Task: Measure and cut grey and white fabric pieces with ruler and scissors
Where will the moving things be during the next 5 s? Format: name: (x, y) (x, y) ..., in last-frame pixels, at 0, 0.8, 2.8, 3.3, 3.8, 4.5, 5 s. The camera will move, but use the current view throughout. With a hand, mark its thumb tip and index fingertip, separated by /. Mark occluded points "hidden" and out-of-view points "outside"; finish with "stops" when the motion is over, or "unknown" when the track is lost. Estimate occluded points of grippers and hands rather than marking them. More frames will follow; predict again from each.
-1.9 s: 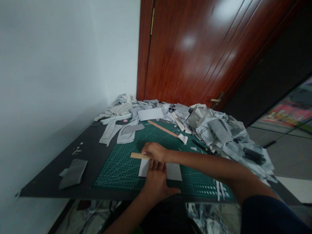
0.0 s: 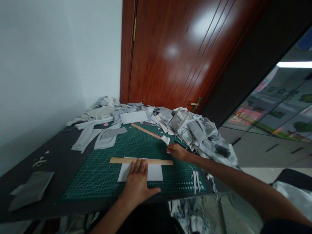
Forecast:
wooden ruler: (141, 161) (140, 158) (158, 145) stops
white rectangular fabric piece: (149, 171) (142, 169) (146, 166) (152, 168) stops
large black scissors: (184, 146) (184, 146) (190, 174) outside outside (159, 228) (159, 227)
left hand: (158, 190)/(148, 164) (155, 181)/(153, 173) (138, 172)/(143, 166) (144, 180)/(150, 170) (144, 179)/(149, 175) stops
right hand: (166, 154)/(165, 151) (165, 160)/(163, 157) (196, 184)/(185, 174) outside outside outside outside

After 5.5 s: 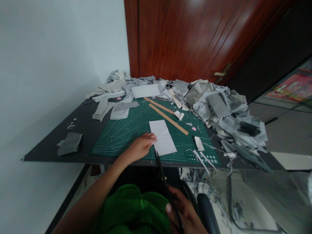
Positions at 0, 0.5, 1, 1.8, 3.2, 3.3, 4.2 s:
large black scissors: (166, 183) (166, 183) (165, 180) (163, 174) (163, 174) (163, 174) (164, 170)

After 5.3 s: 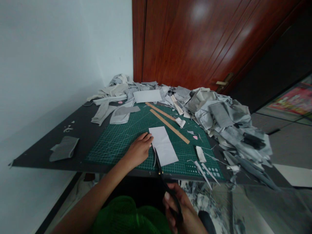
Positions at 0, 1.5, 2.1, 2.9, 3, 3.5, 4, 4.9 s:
large black scissors: (162, 178) (161, 178) (162, 174) (161, 169) (161, 169) (160, 169) (160, 171) (160, 163)
right hand: (166, 192)/(165, 188) (164, 195)/(164, 190) (166, 187)/(166, 185) (165, 179)/(165, 179) (166, 179)/(165, 179) (164, 181)/(164, 179) (163, 184)/(164, 181) (164, 172)/(166, 173)

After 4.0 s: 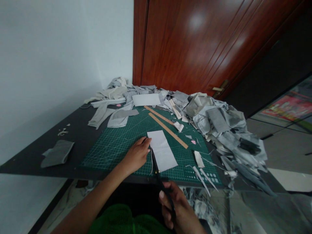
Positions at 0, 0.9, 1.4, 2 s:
large black scissors: (158, 177) (159, 170) stops
right hand: (162, 192)/(163, 188) (163, 179)/(165, 181) stops

